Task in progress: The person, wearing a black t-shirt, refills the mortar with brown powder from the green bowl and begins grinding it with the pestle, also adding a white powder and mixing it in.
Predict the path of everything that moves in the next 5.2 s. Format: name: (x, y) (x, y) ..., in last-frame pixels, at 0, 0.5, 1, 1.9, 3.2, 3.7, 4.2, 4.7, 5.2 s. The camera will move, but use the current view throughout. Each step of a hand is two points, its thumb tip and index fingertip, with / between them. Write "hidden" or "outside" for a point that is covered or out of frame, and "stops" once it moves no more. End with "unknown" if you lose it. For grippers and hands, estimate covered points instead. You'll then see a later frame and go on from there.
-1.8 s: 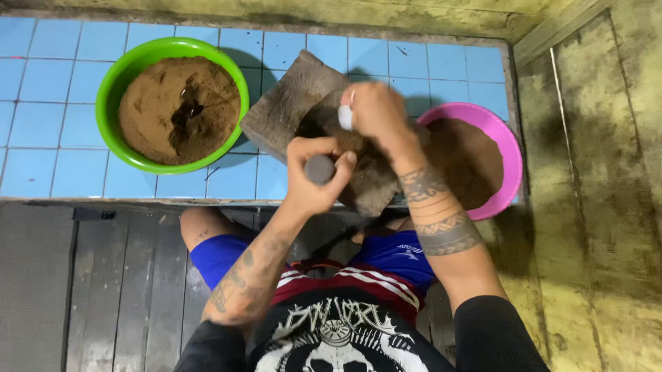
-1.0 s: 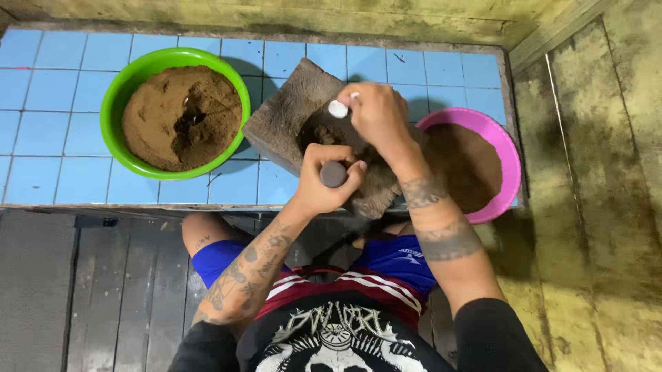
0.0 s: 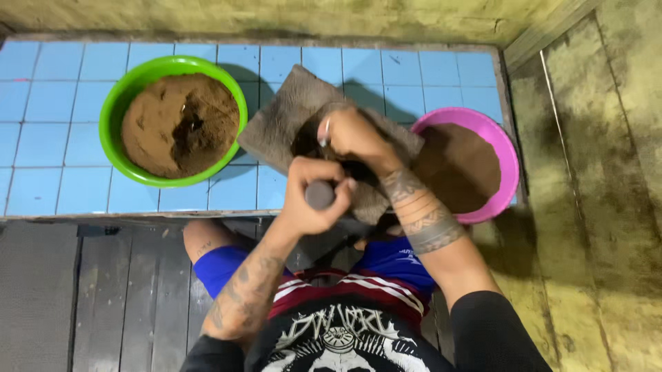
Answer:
dark wooden pestle: (321, 191) (313, 181) (330, 190) (312, 167) (321, 184) (324, 180) (318, 164) (321, 172) (320, 171)
white plastic spoon: (326, 132) (346, 154) (326, 138) (325, 128) (332, 139) (338, 129) (345, 117) (329, 113) (350, 121)
left hand: (352, 180)/(335, 200) (348, 167)/(327, 194) (357, 176)/(341, 198) (344, 154)/(327, 174) (352, 170)/(338, 191) (349, 165)/(334, 187) (345, 150)/(331, 173) (347, 156)/(332, 182) (350, 158)/(331, 182)
right hand: (326, 133)/(318, 134) (345, 153)/(347, 154) (324, 139)/(316, 142) (322, 143)/(319, 144) (324, 142)/(316, 143) (335, 120)/(329, 122) (343, 111)/(337, 114) (325, 107)/(320, 112) (345, 119)/(344, 126)

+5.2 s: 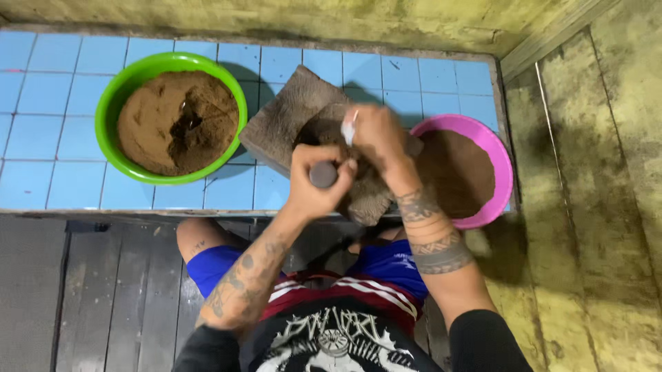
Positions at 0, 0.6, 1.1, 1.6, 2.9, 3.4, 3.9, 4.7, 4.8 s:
dark wooden pestle: (323, 173) (325, 190) (321, 183) (309, 170) (316, 176) (315, 179) (322, 169) (306, 176) (307, 172)
white plastic spoon: (351, 124) (326, 145) (340, 128) (339, 122) (362, 130) (348, 116) (360, 122) (335, 134) (345, 123)
left hand: (353, 160)/(332, 184) (353, 174)/(336, 201) (351, 169)/(335, 190) (337, 156)/(326, 176) (344, 162)/(328, 182) (341, 163)/(327, 188) (350, 157)/(335, 178) (336, 162)/(323, 181) (334, 156)/(322, 178)
right hand: (346, 122)/(345, 129) (325, 145)/(320, 150) (338, 123)/(331, 129) (338, 117)/(330, 120) (365, 123)/(356, 125) (347, 111)/(339, 113) (358, 119)/(351, 120) (332, 130)/(328, 138) (345, 117)/(337, 128)

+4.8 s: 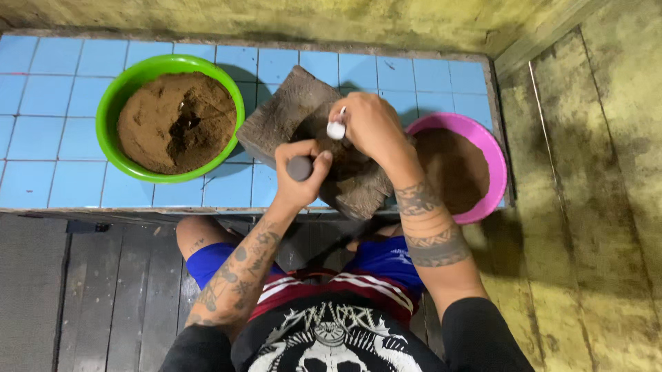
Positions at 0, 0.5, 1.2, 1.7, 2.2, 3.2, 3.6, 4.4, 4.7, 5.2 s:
dark wooden pestle: (301, 167) (310, 159) (329, 184) (315, 179) (310, 174) (310, 176) (308, 178) (312, 170) (308, 190) (313, 168)
white plastic spoon: (339, 121) (334, 108) (347, 138) (336, 124) (348, 115) (338, 149) (327, 130) (344, 113) (332, 132) (341, 119)
left hand: (327, 152)/(316, 173) (337, 146)/(329, 163) (354, 171)/(341, 192) (340, 169)/(330, 187) (334, 164)/(321, 182) (340, 164)/(326, 183) (337, 163)/(323, 187) (340, 161)/(326, 180) (341, 175)/(320, 198) (340, 157)/(325, 176)
right hand: (339, 115)/(331, 126) (332, 109)/(326, 107) (347, 133)/(339, 135) (336, 120)/(328, 126) (348, 113)/(341, 116) (328, 147)/(328, 152) (323, 126)/(318, 129) (345, 110)/(336, 112) (326, 129)/(323, 131) (343, 112)/(333, 116)

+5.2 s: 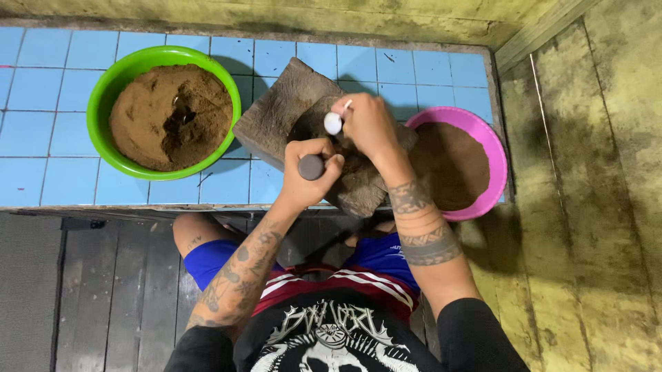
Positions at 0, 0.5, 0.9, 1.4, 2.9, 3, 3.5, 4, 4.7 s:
dark wooden pestle: (312, 165) (303, 164) (319, 177) (314, 168) (320, 184) (316, 176) (327, 169) (321, 170) (312, 180)
white plastic spoon: (340, 114) (349, 109) (338, 109) (344, 115) (318, 132) (325, 128) (330, 113) (344, 130) (328, 126)
left hand: (340, 154)/(325, 173) (331, 153)/(320, 173) (348, 170)/(332, 186) (342, 155)/(325, 175) (349, 174)/(333, 190) (340, 166)/(326, 182) (349, 159)/(333, 180) (348, 159)/(333, 179) (340, 172)/(322, 187)
right hand: (343, 107)/(332, 111) (350, 106)/(337, 111) (336, 101)/(329, 105) (343, 113)/(342, 119) (315, 132)/(312, 136) (322, 123)/(318, 128) (330, 108)/(323, 114) (341, 123)/(342, 127) (324, 121)/(321, 124)

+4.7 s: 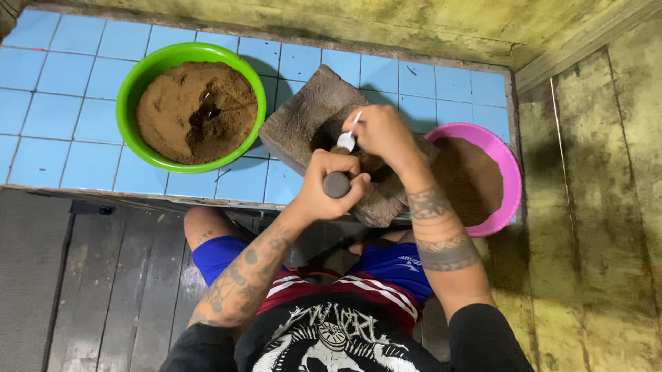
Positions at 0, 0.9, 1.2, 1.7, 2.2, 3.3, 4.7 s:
dark wooden pestle: (337, 182) (337, 161) (336, 158) (334, 157) (324, 163) (320, 176) (323, 165)
white plastic spoon: (352, 130) (385, 135) (386, 136) (375, 141) (382, 139) (380, 159) (396, 140)
left hand: (367, 176)/(346, 190) (364, 168)/(344, 188) (361, 166)/(342, 188) (354, 161)/(339, 184) (347, 152)/(331, 176) (346, 165)/(329, 186) (338, 155)/(324, 178)
right hand: (348, 125)/(344, 128) (385, 128)/(384, 136) (384, 127)/(383, 139) (373, 133)/(373, 143) (379, 134)/(382, 138) (383, 157)/(381, 157) (405, 139)/(400, 133)

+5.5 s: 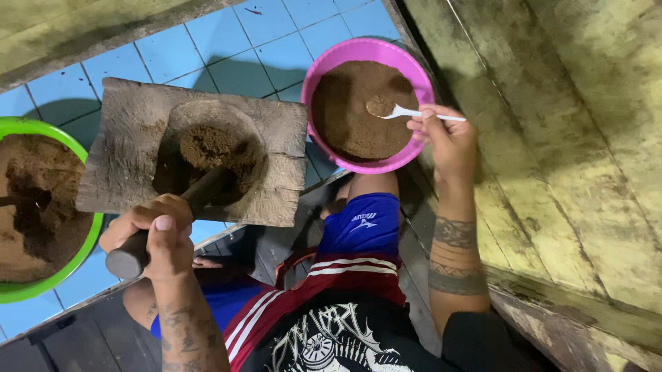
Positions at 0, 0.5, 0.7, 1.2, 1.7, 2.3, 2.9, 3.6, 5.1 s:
dark wooden pestle: (174, 215) (177, 216) (177, 216) (177, 214) (160, 210) (161, 211) (156, 209) (153, 212) (159, 211)
white plastic spoon: (414, 113) (392, 111) (394, 109) (381, 129) (321, 135) (202, 124) (227, 127) (245, 132) (419, 118)
left hand: (165, 219)/(166, 236) (165, 220)/(164, 238) (165, 220)/(165, 240) (168, 209)/(172, 231) (156, 185)/(169, 215) (160, 183)/(176, 210) (163, 185)/(177, 212) (161, 186)/(178, 213) (150, 198)/(156, 224)
right hand: (426, 111)/(422, 106) (398, 117)/(395, 107) (400, 115)/(400, 109) (379, 138)/(383, 129) (330, 139)/(330, 137) (209, 127)/(208, 136) (220, 126)/(222, 128) (258, 119)/(251, 119) (426, 119)/(423, 115)

